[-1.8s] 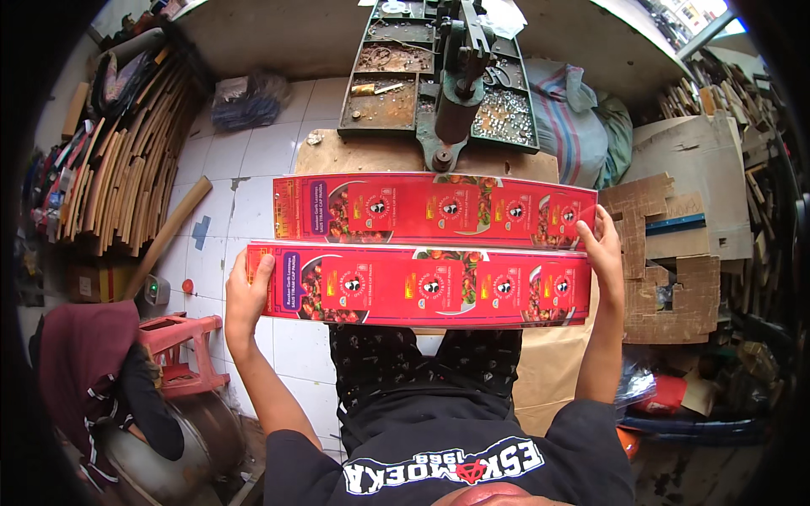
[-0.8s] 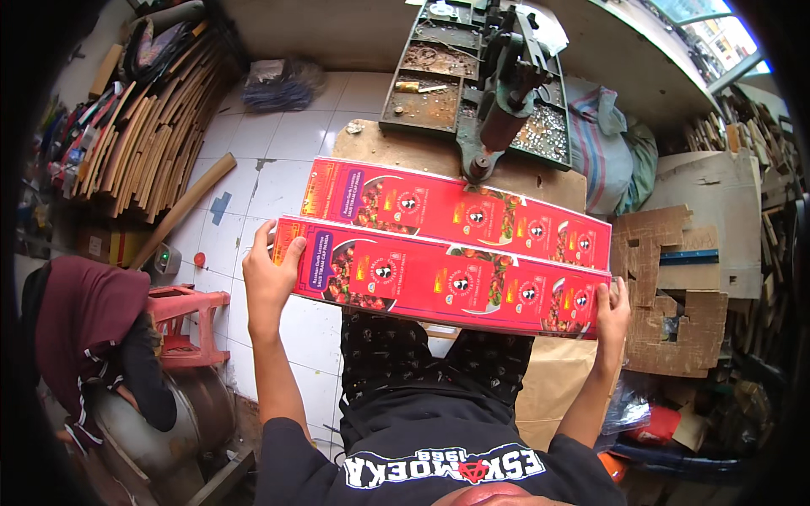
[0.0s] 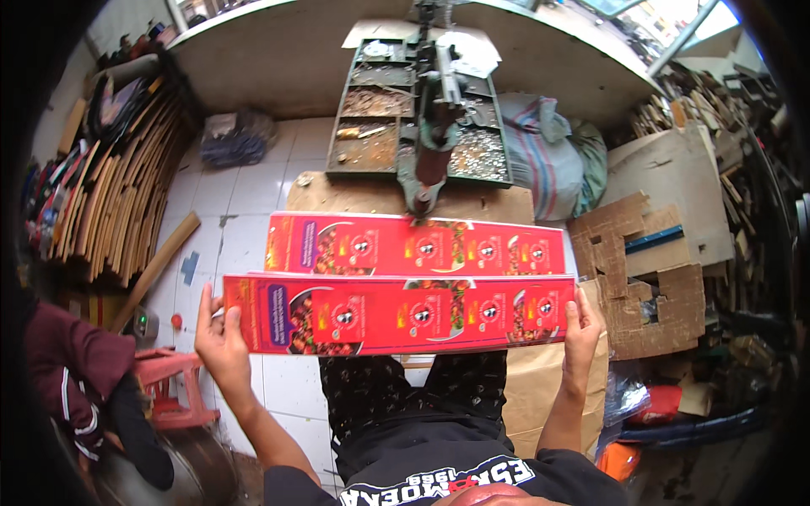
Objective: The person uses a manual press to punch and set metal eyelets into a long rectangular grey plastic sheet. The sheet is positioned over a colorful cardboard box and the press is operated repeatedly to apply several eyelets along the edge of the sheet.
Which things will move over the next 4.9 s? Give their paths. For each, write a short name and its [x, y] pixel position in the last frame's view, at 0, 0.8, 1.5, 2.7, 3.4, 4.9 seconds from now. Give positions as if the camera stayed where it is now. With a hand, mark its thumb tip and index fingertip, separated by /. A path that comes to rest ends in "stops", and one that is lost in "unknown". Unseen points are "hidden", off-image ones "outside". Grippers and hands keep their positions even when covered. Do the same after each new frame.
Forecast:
long red printed sheet with grey back: [405, 315] [428, 310] [446, 304] [433, 295] [471, 296] [471, 295]
left hand: [230, 309]/[209, 283] [193, 311]/[189, 268] [343, 232]/[330, 207] [347, 235]/[336, 208] [400, 239]/[392, 226] [408, 234]/[406, 222]
right hand: [569, 301]/[578, 288] [659, 327]/[631, 340] [503, 190]/[501, 181] [440, 203]/[437, 192] [482, 281]/[480, 245] [488, 278]/[487, 245]

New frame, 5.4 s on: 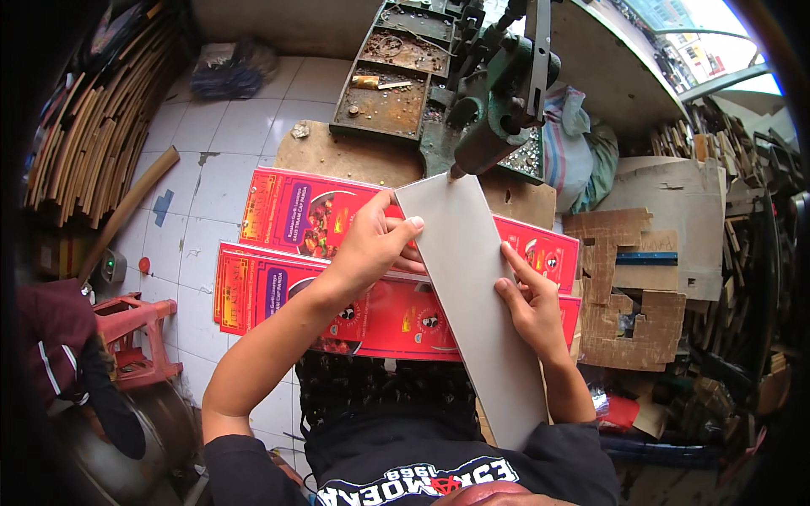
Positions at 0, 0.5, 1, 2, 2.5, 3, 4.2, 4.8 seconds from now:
long red printed sheet with grey back: [481, 306] [458, 314] [457, 320] [495, 305] [494, 289] [493, 287] [498, 343] [512, 300]
small metal eyelet: hidden [413, 191] [412, 194] hidden hidden hidden [464, 170] hidden
left hand: [424, 221]/[420, 209] [381, 242]/[379, 222] [377, 244]/[377, 227] [440, 210]/[435, 200] [450, 206]/[445, 201] [450, 207]/[446, 202] [409, 234]/[408, 212] [202, 260]/[191, 243]
right hand: [500, 284]/[506, 247] [521, 207]/[520, 198] [513, 153]/[513, 154] [496, 244]/[507, 205] [505, 243]/[516, 204] [503, 243]/[516, 206] [544, 364]/[487, 329] [530, 330]/[532, 268]

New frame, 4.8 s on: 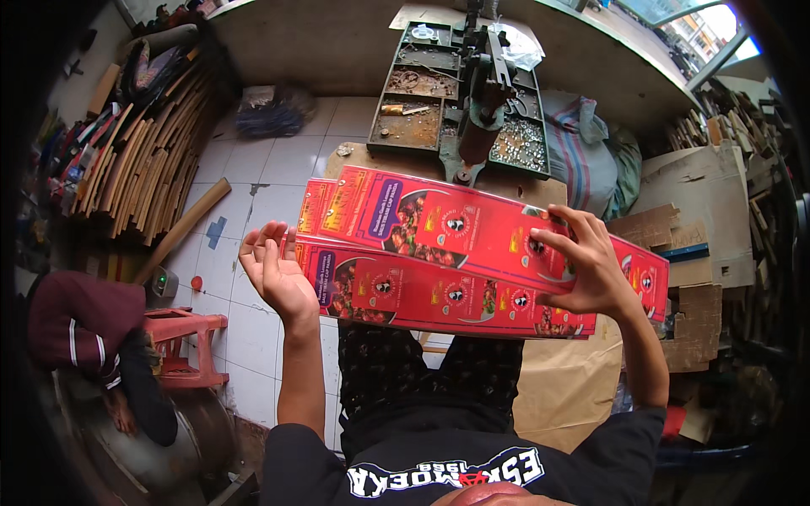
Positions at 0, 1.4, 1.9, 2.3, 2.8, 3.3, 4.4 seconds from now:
long red printed sheet with grey back: [500, 237] [456, 227] stops
left hand: [265, 241]/[257, 229] [293, 258]/[285, 259] [291, 252]/[273, 243] [287, 259]/[273, 245] [258, 265]/[246, 249] [325, 239]/[299, 207] [362, 234]/[342, 204]
right hand: [545, 298]/[534, 235] [583, 277]/[597, 268] [589, 272]/[593, 268] [590, 289]/[602, 283] [628, 302]/[632, 284] [634, 328]/[621, 337] [487, 167]/[487, 161]

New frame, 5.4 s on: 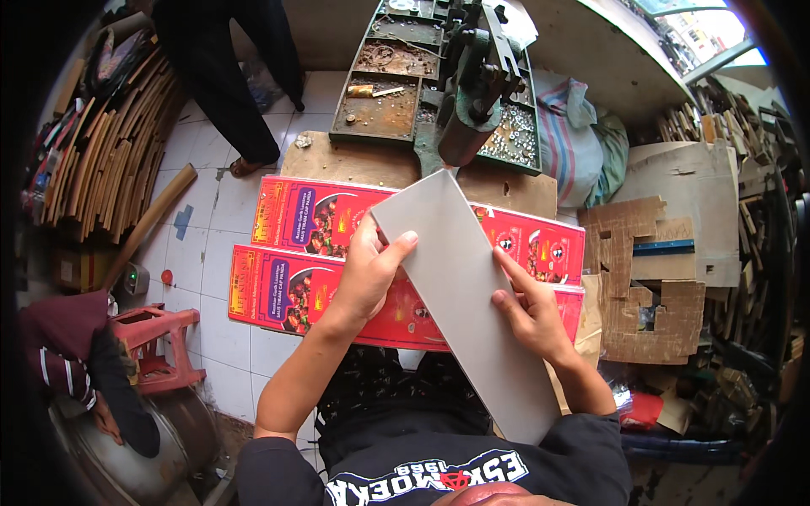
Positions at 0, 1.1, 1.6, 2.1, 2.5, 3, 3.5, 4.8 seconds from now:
long red printed sheet with grey back: [478, 304] [480, 293] [481, 296] [474, 309] [468, 316] [466, 316] [468, 316] [490, 285]
left hand: [415, 233]/[404, 204] [428, 222]/[421, 202] [429, 222]/[422, 202] [419, 235]/[414, 208] [409, 249]/[404, 221] [410, 249]/[406, 222] [411, 247]/[405, 219] [448, 212]/[446, 202]
right hand: [497, 294]/[500, 248] [504, 280]/[507, 241] [504, 280]/[507, 241] [518, 194]/[516, 187] [498, 136]/[499, 133] [484, 138]/[486, 136] [461, 163]/[461, 157] [509, 274]/[523, 233]

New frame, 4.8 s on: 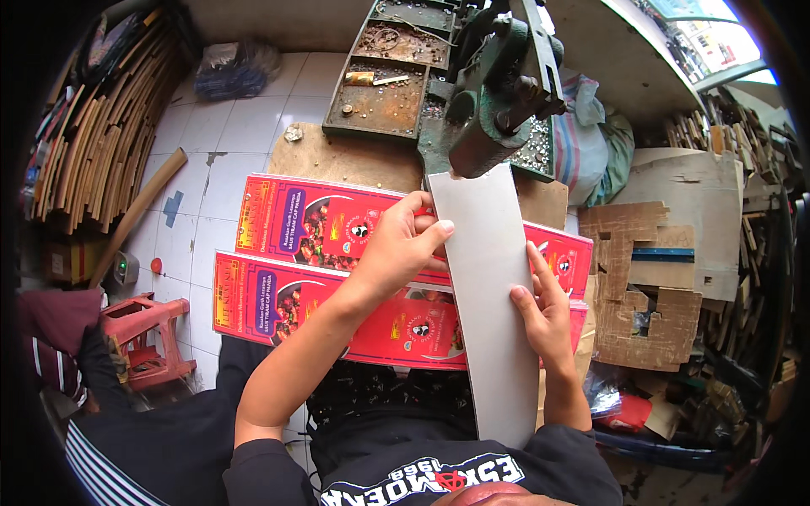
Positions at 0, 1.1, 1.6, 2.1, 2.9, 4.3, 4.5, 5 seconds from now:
long red printed sheet with grey back: [494, 301] [493, 304] [493, 307] [493, 312] [381, 347] [408, 236] stops
small metal eyelet: hidden hidden hidden [484, 170] [201, 236] hidden hidden hidden
left hand: [452, 222]/[450, 208] [449, 216]/[450, 223] [449, 214]/[449, 219] [448, 213]/[448, 217] [209, 305]/[218, 284] [236, 306]/[235, 291] [233, 297]/[231, 281] [230, 300]/[210, 280]
right hand: [513, 288]/[530, 244] [511, 289]/[526, 246] [512, 285]/[527, 243] [511, 283]/[525, 239] [576, 408]/[567, 381] [577, 327]/[578, 305] [577, 323]/[580, 304] [570, 323]/[584, 310]

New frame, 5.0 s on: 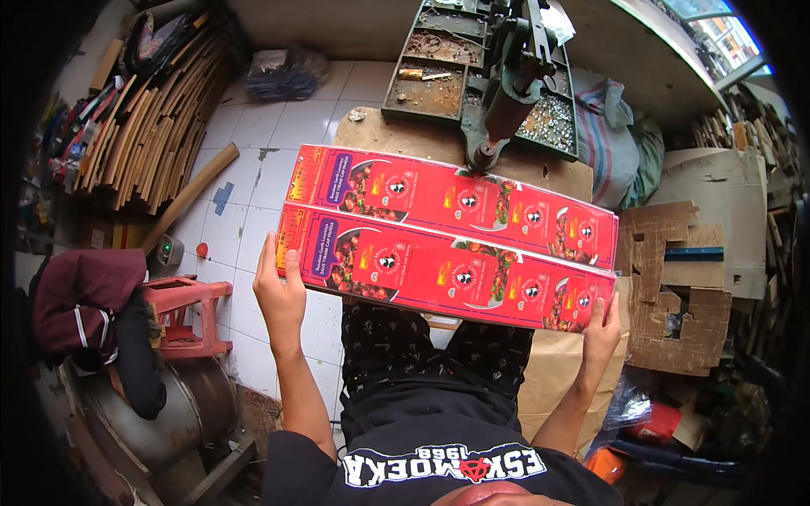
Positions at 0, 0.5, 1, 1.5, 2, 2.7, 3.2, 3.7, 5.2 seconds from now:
long red printed sheet with grey back: [443, 273] [446, 271] [450, 270] [451, 269] [442, 267] [413, 326] [523, 273] [527, 259] [527, 263]
left hand: [288, 251]/[269, 234] [275, 244]/[269, 227] [279, 241]/[273, 224] [282, 239]/[278, 222] [269, 242]/[269, 220] [275, 241]/[273, 212] [433, 194]/[432, 173] [456, 182]/[456, 160] [460, 177]/[459, 162]
right hand: [600, 297]/[613, 289] [606, 232]/[615, 214] [535, 123]/[533, 120] [491, 149]/[489, 142] [523, 185]/[512, 177] [498, 355]/[470, 318] [565, 314]/[572, 276] [572, 306]/[580, 272] [568, 306]/[577, 272]

